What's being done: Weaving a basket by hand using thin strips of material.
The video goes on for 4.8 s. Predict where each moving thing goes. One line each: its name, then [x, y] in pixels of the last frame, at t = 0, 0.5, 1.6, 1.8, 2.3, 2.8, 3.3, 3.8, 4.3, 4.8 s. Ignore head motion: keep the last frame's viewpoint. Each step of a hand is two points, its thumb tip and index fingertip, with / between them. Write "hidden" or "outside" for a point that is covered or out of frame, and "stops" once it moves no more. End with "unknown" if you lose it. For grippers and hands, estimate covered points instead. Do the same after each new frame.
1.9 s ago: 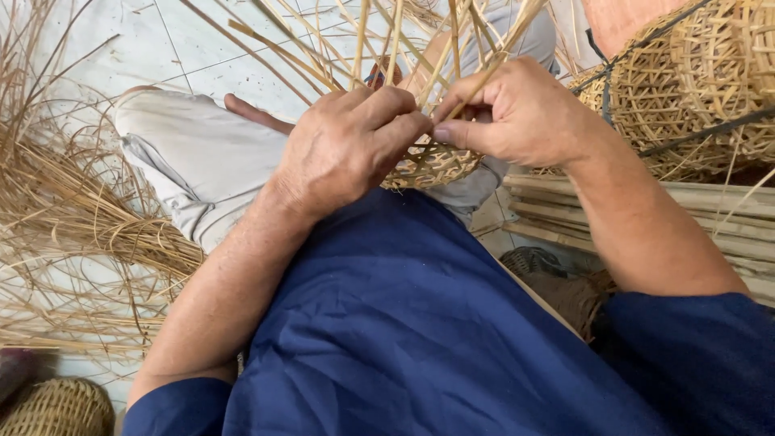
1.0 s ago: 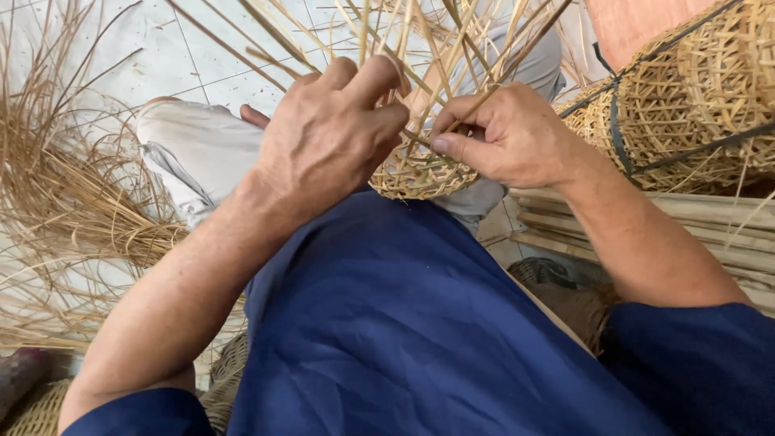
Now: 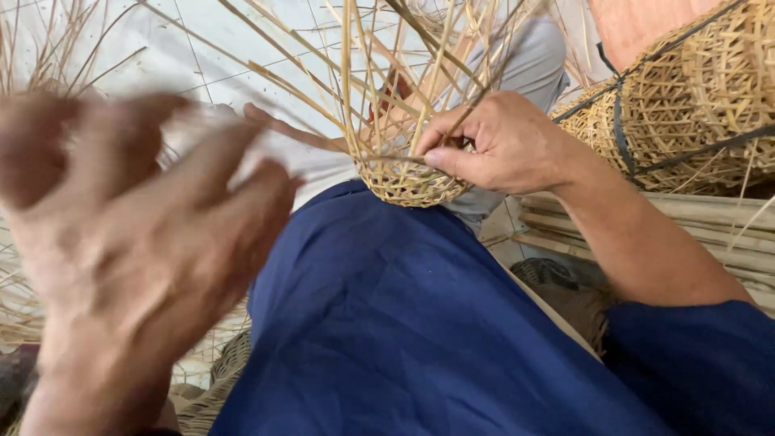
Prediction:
small partly woven bamboo basket: [409, 162] [435, 160] [436, 154] [434, 155] [435, 157] [434, 162] stops
left hand: [277, 120]/[263, 181] [425, 170]/[405, 143] [412, 153]/[417, 128] [410, 156]/[413, 129] [412, 160]/[416, 132] [415, 163]/[423, 136] [415, 163]/[420, 138] [418, 164]/[424, 141] stops
right hand: [430, 156]/[422, 164] [445, 160]/[441, 148] [482, 122]/[452, 83] [468, 135]/[447, 71] [464, 144]/[472, 128] [460, 149]/[476, 132] [467, 155]/[474, 153] [467, 152]/[482, 158] [469, 141]/[452, 137] [451, 170]/[448, 143]

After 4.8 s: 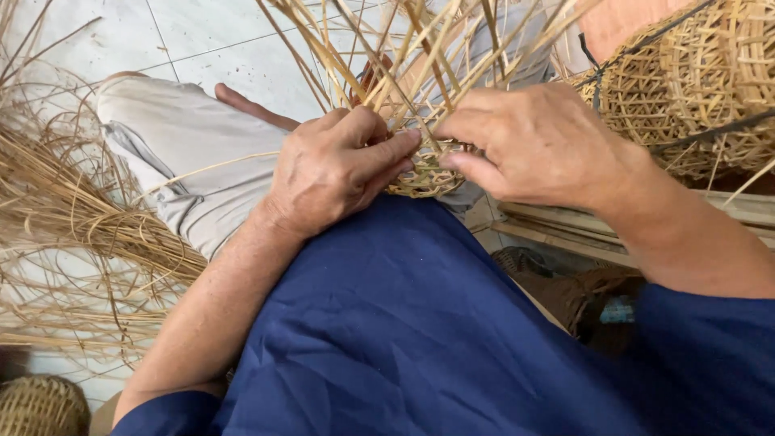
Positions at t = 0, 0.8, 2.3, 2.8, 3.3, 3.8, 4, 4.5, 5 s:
small partly woven bamboo basket: [426, 157] [423, 159] [428, 160] [427, 167] [418, 165] [440, 157] [443, 156] [446, 168] [439, 166]
left hand: [411, 156]/[417, 134] [409, 159]/[398, 147] [421, 133]/[409, 139] [421, 160]/[419, 158] [397, 154]/[389, 135] [405, 150]/[406, 143] [414, 147]/[413, 134] [425, 153]/[421, 146] [408, 138]/[401, 132]
right hand: [443, 160]/[440, 132] [436, 158]/[436, 147] [441, 154]/[429, 155] [435, 157]/[422, 160] [442, 160]/[439, 162] [476, 123]/[482, 102] [483, 120]/[474, 122] [478, 161]/[461, 159] [477, 144]/[439, 138]

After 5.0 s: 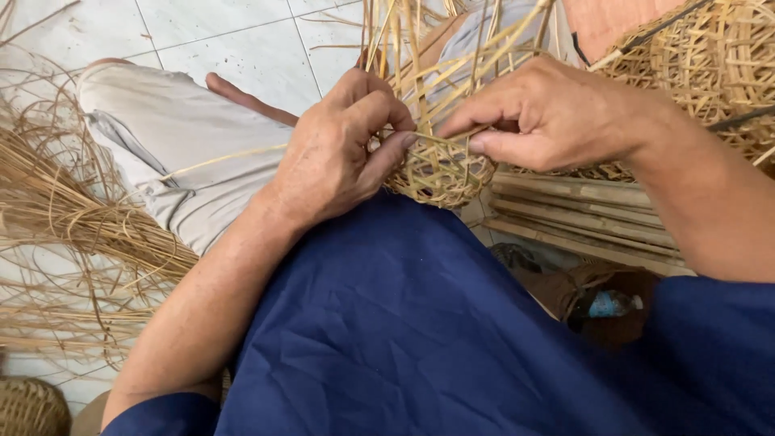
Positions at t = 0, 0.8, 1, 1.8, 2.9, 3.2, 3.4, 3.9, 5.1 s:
small partly woven bamboo basket: [441, 162] [438, 170] [437, 170] [419, 152] [410, 153] [404, 154] [401, 153] [398, 158] [405, 163]
left hand: [410, 134]/[403, 127] [411, 150]/[403, 147] [414, 153]/[409, 149] [376, 186]/[378, 158] [491, 82]/[518, 75] [425, 91]/[376, 91] [371, 105]/[408, 90] [394, 107]/[392, 101] [435, 153]/[374, 111]
right hand: [478, 140]/[439, 134] [468, 151]/[453, 148] [458, 163]/[452, 161] [446, 154]/[454, 159] [417, 168]/[438, 167] [419, 165]/[432, 153] [415, 167]/[436, 163] [415, 166]/[433, 159] [408, 163]/[421, 160]

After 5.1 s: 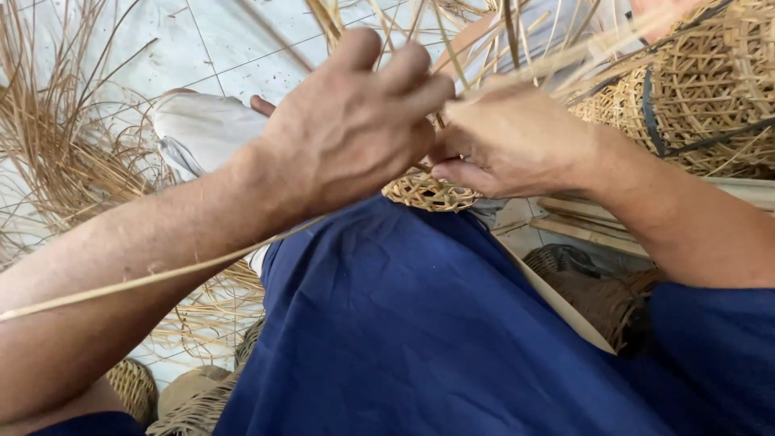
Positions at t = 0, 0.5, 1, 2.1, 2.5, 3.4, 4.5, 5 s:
small partly woven bamboo basket: [430, 172] [417, 159] [419, 163] [419, 165] [419, 164] [435, 173] stops
left hand: [453, 164]/[392, 127] [388, 69]/[361, 90] [321, 215]/[307, 219] [315, 293]/[341, 270] [366, 254]/[382, 198] [443, 175]/[442, 106] [409, 180]/[434, 155] [409, 170]/[429, 136]
right hand: [433, 173]/[448, 168] [430, 168]/[445, 163] [436, 173]/[458, 174] [436, 174]/[441, 179] [440, 171]/[457, 178] [441, 176]/[440, 187] [448, 176]/[441, 164] [456, 179]/[460, 169]

